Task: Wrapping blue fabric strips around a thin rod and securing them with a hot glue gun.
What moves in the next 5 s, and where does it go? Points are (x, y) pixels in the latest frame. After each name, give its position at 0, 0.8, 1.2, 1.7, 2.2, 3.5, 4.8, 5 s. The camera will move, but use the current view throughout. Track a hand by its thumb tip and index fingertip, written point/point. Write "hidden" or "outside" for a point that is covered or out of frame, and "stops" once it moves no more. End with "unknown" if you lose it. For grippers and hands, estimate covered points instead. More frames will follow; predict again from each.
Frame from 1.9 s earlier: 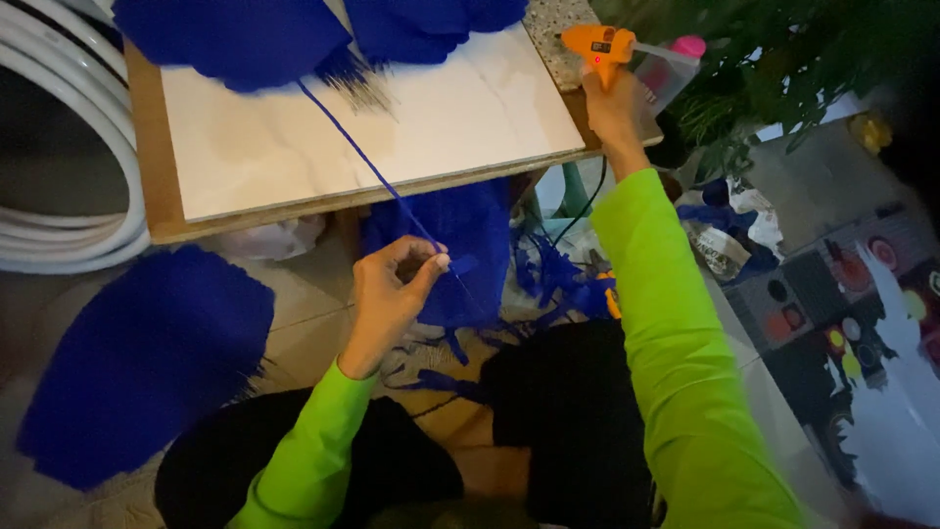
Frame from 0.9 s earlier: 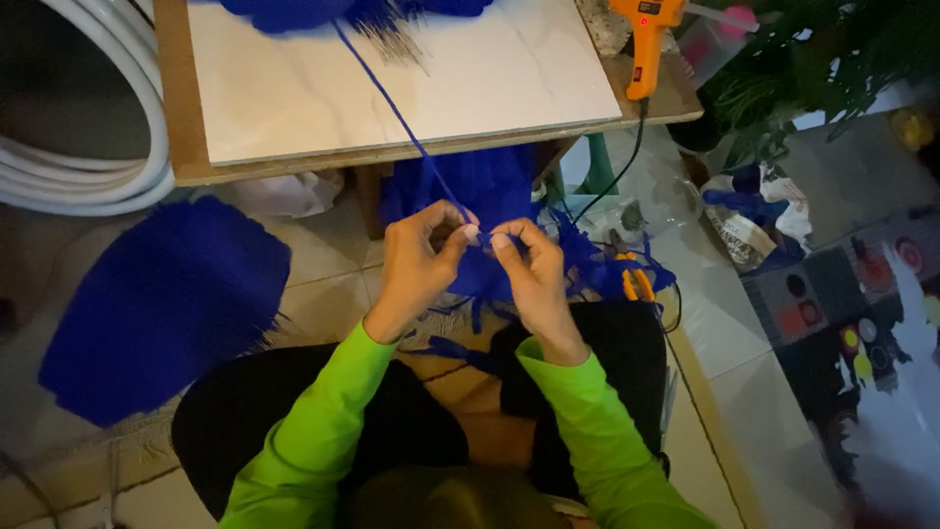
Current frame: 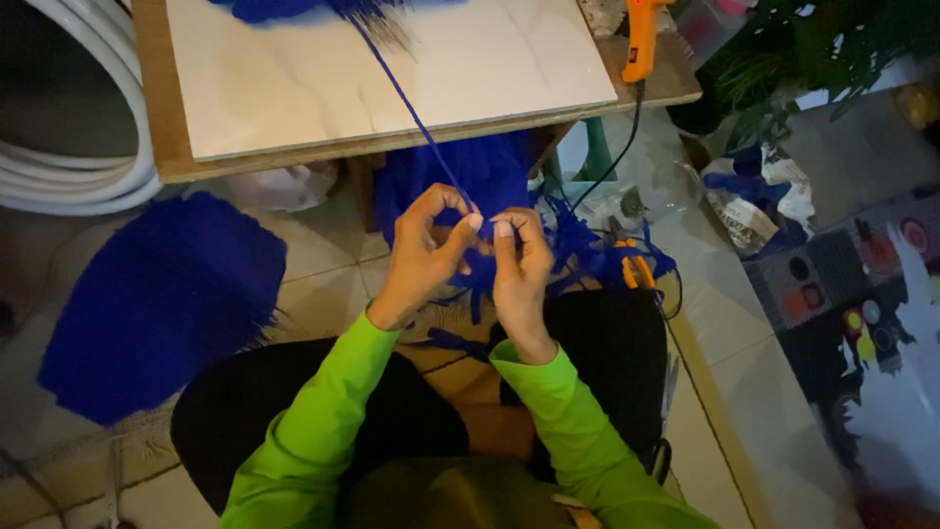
thin rod wrapped in blue fabric: (430, 141) (438, 140) (448, 136) (475, 136) (482, 139) (493, 133) (493, 155) (491, 159)
left hand: (473, 212)/(468, 215) (477, 211)/(468, 217) (483, 214)/(471, 216) (482, 227)/(485, 228) (486, 233)/(481, 232) (501, 233)/(485, 232) (497, 240)/(495, 240) (495, 243)/(490, 246)
right hand: (500, 223)/(488, 231) (501, 232)/(486, 237) (490, 246)/(489, 236) (491, 244)/(488, 243) (501, 257)/(492, 249) (500, 255)/(500, 255) (498, 260)/(495, 264) (507, 265)/(502, 262)

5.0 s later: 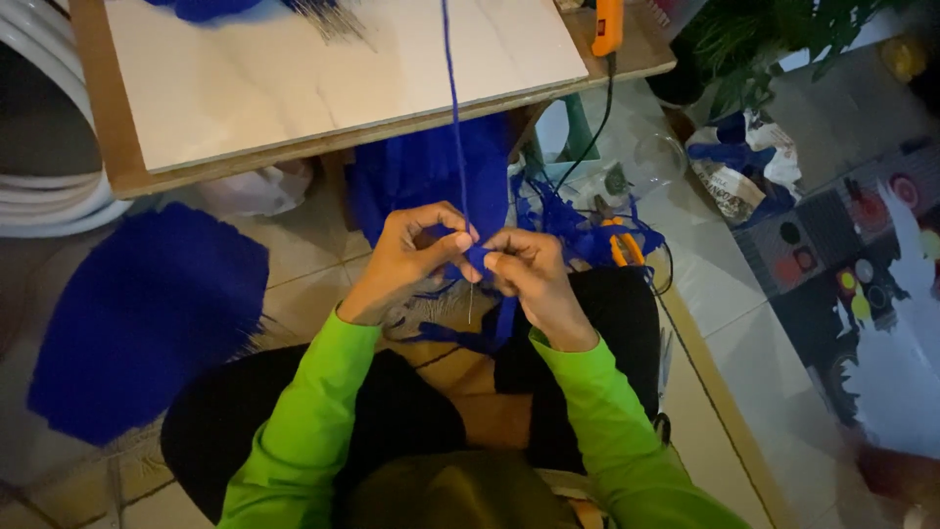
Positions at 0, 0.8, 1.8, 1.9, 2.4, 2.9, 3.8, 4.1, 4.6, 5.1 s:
thin rod wrapped in blue fabric: (460, 150) (478, 144) (489, 140) (497, 139) (463, 132) (456, 139) (462, 143) (458, 166) (452, 161) (432, 162)
right hand: (486, 257)/(481, 254) (479, 261)/(479, 271) (479, 258)/(482, 264) (471, 255)/(474, 264) (481, 253)/(485, 259) (480, 250)/(478, 249) (503, 258)/(507, 239) (687, 302)/(691, 299) (654, 436)/(659, 413) (652, 408)/(665, 402)

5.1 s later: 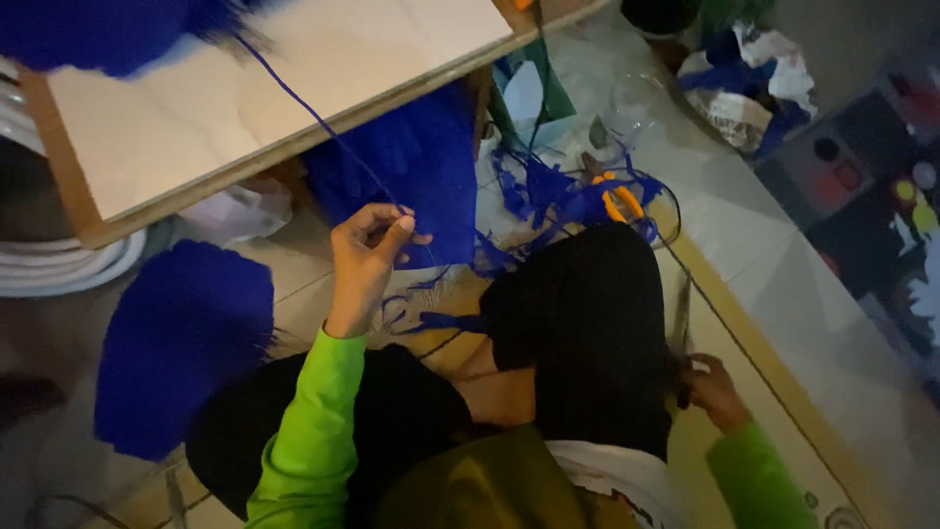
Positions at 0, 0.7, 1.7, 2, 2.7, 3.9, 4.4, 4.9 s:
thin rod wrapped in blue fabric: (351, 156) (306, 160) (370, 161) (370, 162) (294, 152) (344, 157) (366, 146) (341, 154)
black-handled metal scissors: (681, 350) (495, 341) (479, 301) (482, 303) (703, 310) (686, 344) stops
left hand: (410, 216)/(407, 222) (373, 222)/(373, 214) (444, 247)/(443, 247) (443, 248)/(441, 250) (383, 220)/(380, 215) (429, 236)/(430, 238) (438, 245)/(442, 248) (427, 238)/(425, 242)
right hand: (676, 368)/(694, 360) (519, 414)/(505, 341) (495, 389)/(485, 309) (496, 379)/(492, 310) (681, 343)/(710, 315) (445, 246)/(447, 245) (457, 254)/(459, 257) (473, 240)/(458, 234)

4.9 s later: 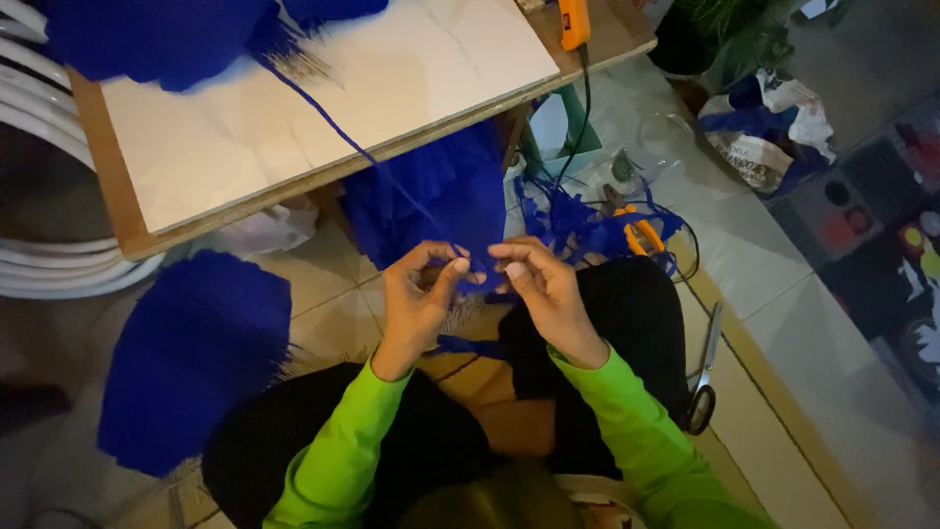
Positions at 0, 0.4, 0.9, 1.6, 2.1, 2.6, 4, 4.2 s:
thin rod wrapped in blue fabric: (388, 173) (389, 173) (381, 208) (383, 191) (427, 194) (417, 159) (340, 163) (336, 161)
left hand: (465, 258)/(462, 262) (472, 260)/(473, 266) (469, 244)/(473, 249) (452, 239)/(445, 236) (460, 250)/(459, 245) (457, 253)/(463, 252) (390, 217)/(401, 222) (389, 214)/(394, 218)
right hand: (510, 263)/(494, 256) (479, 268)/(484, 260) (492, 253)/(487, 254) (476, 262)/(469, 266) (465, 267)/(468, 266) (466, 270)/(471, 274) (619, 132)/(617, 159) (629, 95)/(616, 123)

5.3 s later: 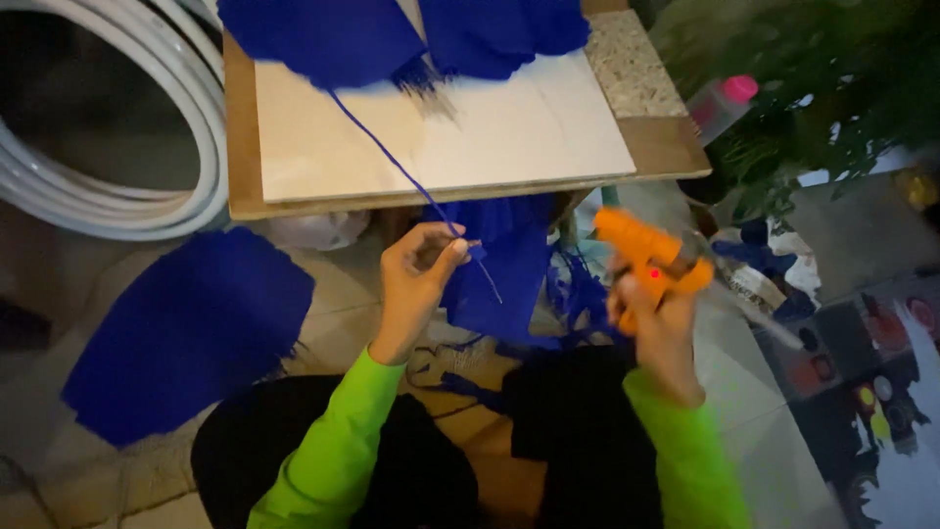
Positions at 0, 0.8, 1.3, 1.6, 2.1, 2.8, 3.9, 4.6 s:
thin rod wrapped in blue fabric: (425, 193) (445, 186) (448, 189) (445, 188) (449, 189) (444, 190) (421, 202) (389, 169)
orange hot glue gun: (651, 260) (573, 321) (573, 323) (578, 326) (578, 325) (581, 327) (740, 109) (663, 64)
left hand: (469, 240)/(465, 231) (489, 255)/(485, 248) (490, 260)/(489, 253) (491, 258)/(490, 251) (491, 260)/(491, 255) (489, 257)/(489, 252) (466, 257)/(457, 256) (466, 238)/(460, 245)
right hand: (624, 271)/(634, 264) (547, 332)/(557, 356) (549, 332)/(567, 360) (550, 332)/(573, 353) (551, 331)/(578, 355) (554, 339)/(583, 356) (711, 115)/(702, 130) (671, 130)/(689, 109)

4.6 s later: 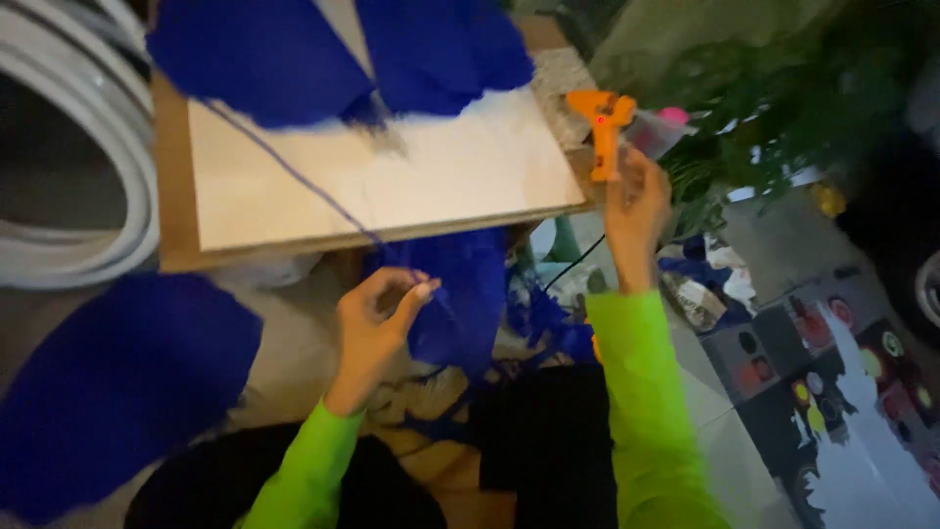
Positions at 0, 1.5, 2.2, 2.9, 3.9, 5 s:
thin rod wrapped in blue fabric: (350, 217) (401, 237) (388, 241) (378, 243) (326, 276) (373, 309)
orange hot glue gun: (604, 121) (582, 142) stops
left hand: (429, 283)/(422, 290) (442, 303)/(442, 302) (444, 308)/(438, 311) (440, 294)/(434, 304) (424, 282)/(418, 297) (452, 305)/(447, 307)
right hand: (614, 174)/(628, 156) (462, 307)/(458, 320) (463, 312)/(459, 318) (451, 322)/(442, 307) (454, 330)/(436, 295) (465, 319)/(463, 299)

